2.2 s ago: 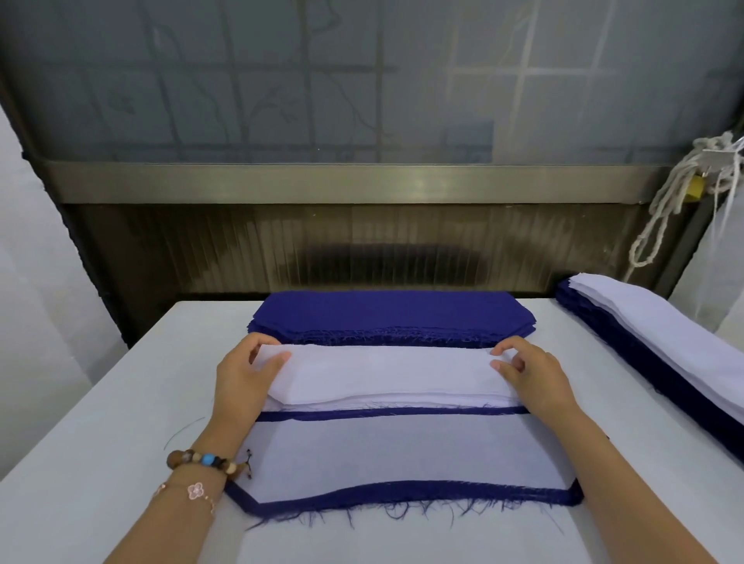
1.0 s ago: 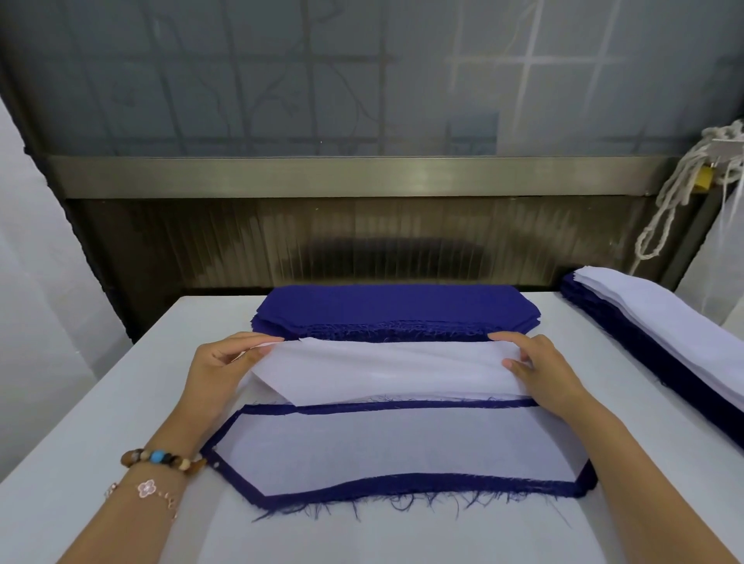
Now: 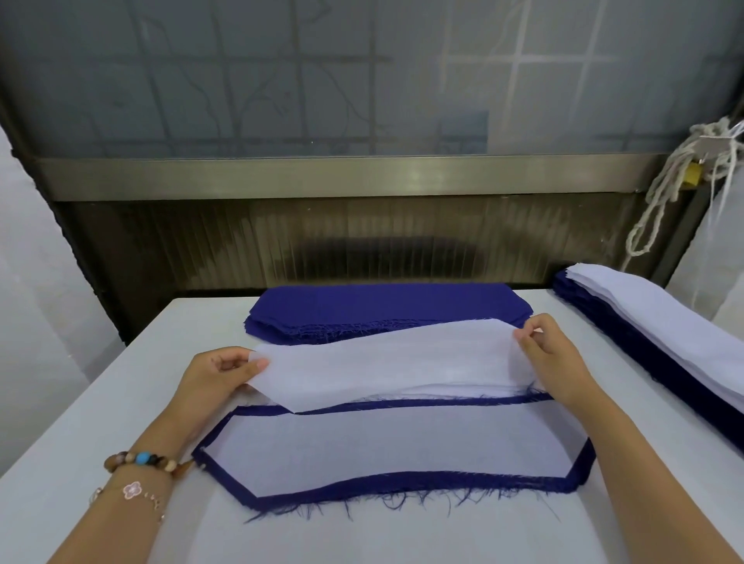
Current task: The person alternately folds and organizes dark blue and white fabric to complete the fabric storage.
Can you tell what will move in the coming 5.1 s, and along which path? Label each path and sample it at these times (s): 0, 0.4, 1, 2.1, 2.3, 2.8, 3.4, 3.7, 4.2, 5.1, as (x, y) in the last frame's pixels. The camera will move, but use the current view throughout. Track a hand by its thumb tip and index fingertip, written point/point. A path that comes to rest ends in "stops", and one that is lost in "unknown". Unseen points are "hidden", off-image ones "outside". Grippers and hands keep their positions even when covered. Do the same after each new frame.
white fabric piece: (393, 361) (392, 368) (392, 369) (405, 441) (406, 440) (404, 442) stops
left hand: (265, 357)/(271, 359) (262, 357)/(271, 355) (258, 358)/(265, 356) (251, 412)/(254, 412) (252, 412)/(251, 412) (247, 422)/(246, 417) (247, 423)/(248, 415) (244, 427)/(250, 415) (253, 379)/(257, 384) (332, 297)/(330, 296)
right hand: (517, 328)/(519, 337) (495, 350)/(487, 326) (503, 341)/(510, 348) (536, 384)/(531, 394) (542, 400)/(541, 403) (538, 404)/(542, 399) (533, 396)/(533, 391) (531, 398)/(532, 393) (526, 349)/(538, 359) (437, 303)/(434, 304)

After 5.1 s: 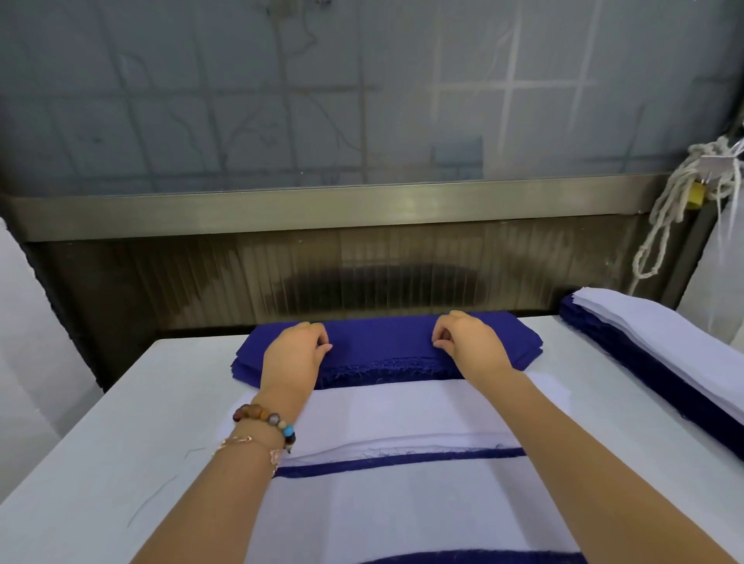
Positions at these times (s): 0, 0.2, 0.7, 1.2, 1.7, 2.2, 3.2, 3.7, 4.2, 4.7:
left hand: (326, 335)/(324, 334) (330, 326)/(326, 315) (344, 324)/(338, 305) (344, 323)/(341, 315) (350, 326)/(345, 324) (345, 321)/(344, 324) (319, 322)/(318, 320) (392, 326)/(386, 312) (394, 330)/(391, 324) (389, 331)/(382, 318)
right hand: (440, 337)/(437, 339) (432, 338)/(429, 317) (440, 333)/(420, 299) (427, 328)/(427, 311) (425, 328)/(421, 310) (422, 329)/(420, 311) (410, 340)/(418, 329) (409, 337)/(419, 333) (403, 338)/(397, 314) (444, 346)/(442, 325)

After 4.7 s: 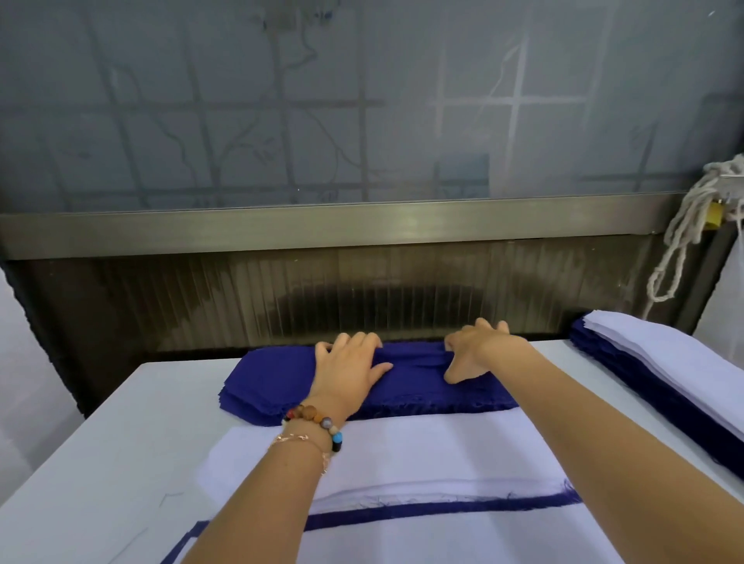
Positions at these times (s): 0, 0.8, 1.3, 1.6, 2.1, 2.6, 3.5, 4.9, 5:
dark blue fabric piece: (398, 374) (391, 365) (386, 381) (390, 448) (409, 504) (409, 533) outside stops
left hand: (389, 358)/(381, 343) (256, 361)/(254, 357) (214, 374)/(220, 369) (192, 442)/(200, 441) (196, 487)/(203, 484) (199, 514)/(207, 509) (188, 556)/(221, 524) (185, 544)/(214, 528) (195, 524)/(217, 512)
right hand: (448, 375)/(446, 351) (531, 349)/(526, 351) (550, 371)/(547, 378) (581, 415)/(577, 426) (636, 468)/(624, 479) (643, 479)/(635, 497) (644, 519)/(628, 509) (644, 493)/(635, 490) (634, 484)/(625, 479)

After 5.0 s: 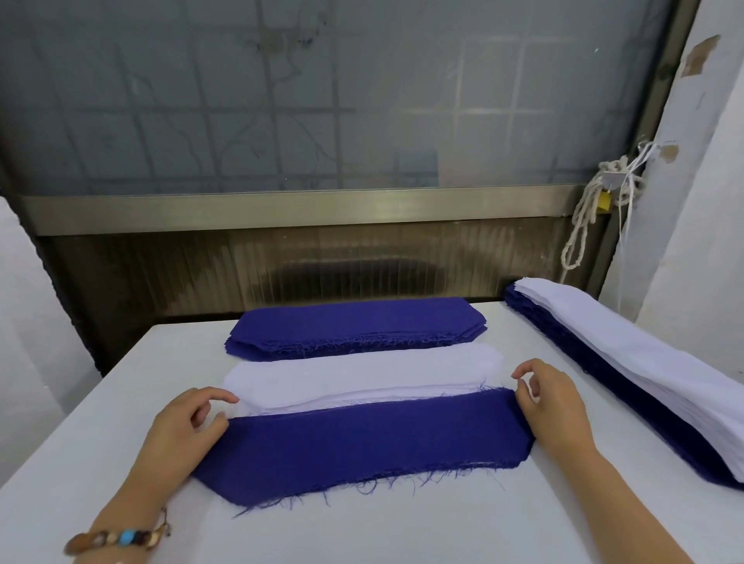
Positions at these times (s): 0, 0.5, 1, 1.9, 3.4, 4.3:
left hand: (221, 417)/(238, 406) (300, 379)/(306, 378) (296, 376)/(291, 356) (315, 311)/(312, 306) (339, 313)/(345, 289) (316, 319)/(302, 305)
right hand: (522, 382)/(516, 378) (424, 361)/(416, 359) (419, 362)/(416, 354) (391, 310)/(394, 308) (394, 311)/(385, 308) (430, 320)/(438, 305)

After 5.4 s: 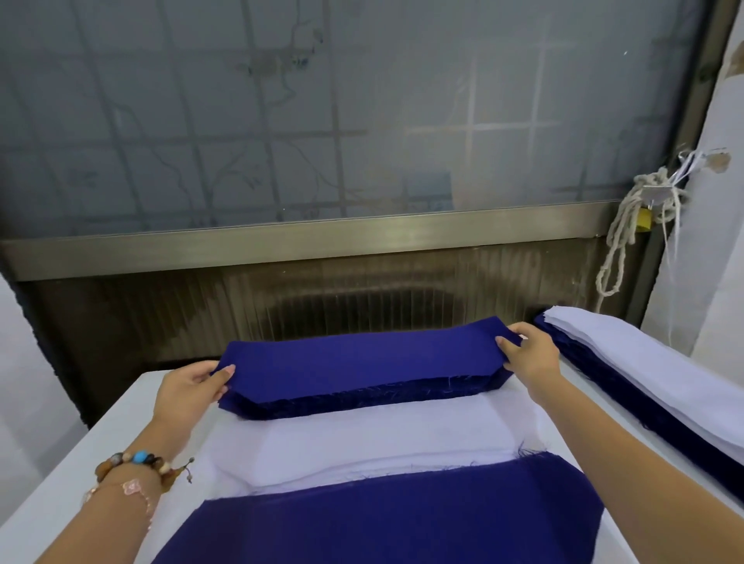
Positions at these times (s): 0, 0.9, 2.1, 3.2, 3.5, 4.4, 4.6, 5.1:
dark blue fabric piece: (370, 361) (385, 524) (385, 527) (390, 535) stops
left hand: (228, 366)/(230, 365) (190, 526)/(191, 548) (184, 526)/(193, 515) (211, 488)/(215, 462) (311, 442)/(323, 425) (340, 422)/(341, 397) (342, 424)/(345, 403) (349, 436)/(354, 425)
right hand: (499, 337)/(499, 335) (580, 473)/(571, 471) (580, 471)/(558, 455) (548, 437)/(525, 427) (432, 422)/(415, 413) (387, 419)/(390, 398) (388, 420)/(391, 398) (389, 424)/(393, 409)

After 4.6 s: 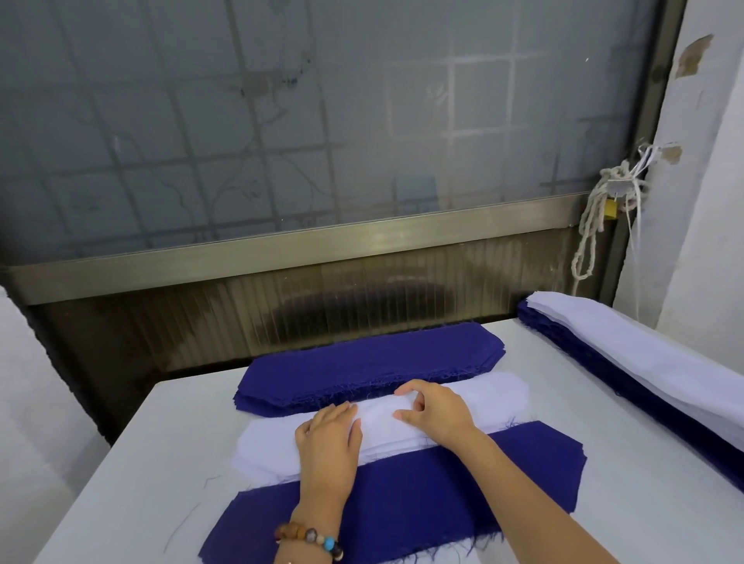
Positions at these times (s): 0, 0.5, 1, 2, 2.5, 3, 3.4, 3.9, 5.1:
white fabric piece: (382, 423) (384, 424) (386, 422) (408, 415) (392, 419) (392, 411) (389, 424) (404, 479) (404, 487)
left hand: (354, 414)/(354, 395) (361, 424)/(366, 414) (359, 427)/(361, 404) (314, 428)/(303, 426) (269, 429)/(262, 431) (255, 421)/(256, 428) (233, 439)/(230, 445) (239, 521)/(232, 530) (240, 527)/(243, 512)
right hand: (394, 407)/(395, 387) (395, 411)/(398, 397) (409, 408)/(402, 397) (495, 386)/(510, 368) (514, 385)/(525, 369) (519, 372)/(525, 364) (528, 378)/(531, 373) (546, 431)/(553, 432) (547, 434)/(541, 410)

